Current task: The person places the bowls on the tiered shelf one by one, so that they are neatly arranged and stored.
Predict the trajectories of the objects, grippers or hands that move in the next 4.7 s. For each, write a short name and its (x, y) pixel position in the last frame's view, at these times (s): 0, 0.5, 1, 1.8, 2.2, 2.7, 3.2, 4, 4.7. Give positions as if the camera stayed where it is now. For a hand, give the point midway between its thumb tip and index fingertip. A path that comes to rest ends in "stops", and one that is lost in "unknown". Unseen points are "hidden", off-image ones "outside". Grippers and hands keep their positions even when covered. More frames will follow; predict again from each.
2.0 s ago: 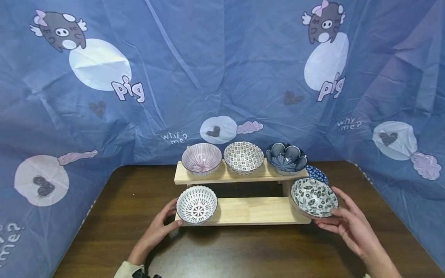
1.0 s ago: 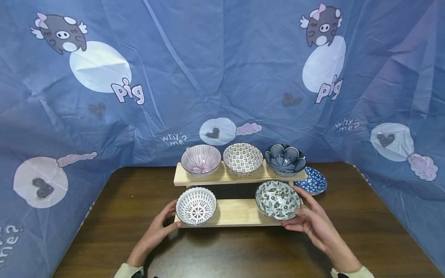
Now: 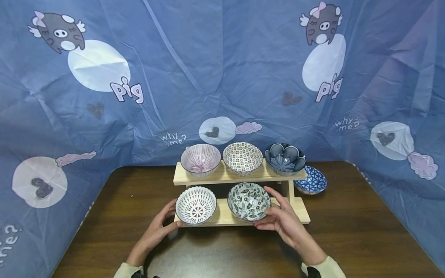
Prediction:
green floral patterned bowl: (249, 202) (242, 204) (239, 204) stops
right hand: (260, 195) (254, 196) (251, 198) (250, 198) (250, 198) (258, 194) (273, 192) (307, 189) (323, 189)

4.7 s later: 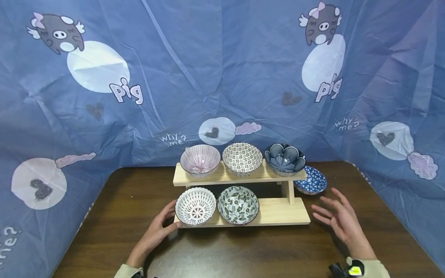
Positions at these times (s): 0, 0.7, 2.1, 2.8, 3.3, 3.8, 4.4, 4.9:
blue triangle patterned bowl: (310, 181) (310, 181) (310, 181) (310, 181) (312, 182) (318, 182) (325, 182) (332, 184)
right hand: (323, 189) (323, 191) (315, 181) (316, 182) (319, 183) (324, 182) (332, 182) (340, 184)

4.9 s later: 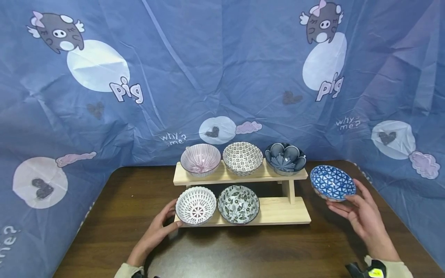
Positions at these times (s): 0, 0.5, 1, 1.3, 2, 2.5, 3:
blue triangle patterned bowl: (333, 184) (333, 187) (328, 193) (321, 196) (304, 203) (290, 204) hidden
right hand: (341, 183) (343, 187) (338, 192) (332, 195) (314, 199) (300, 200) unknown

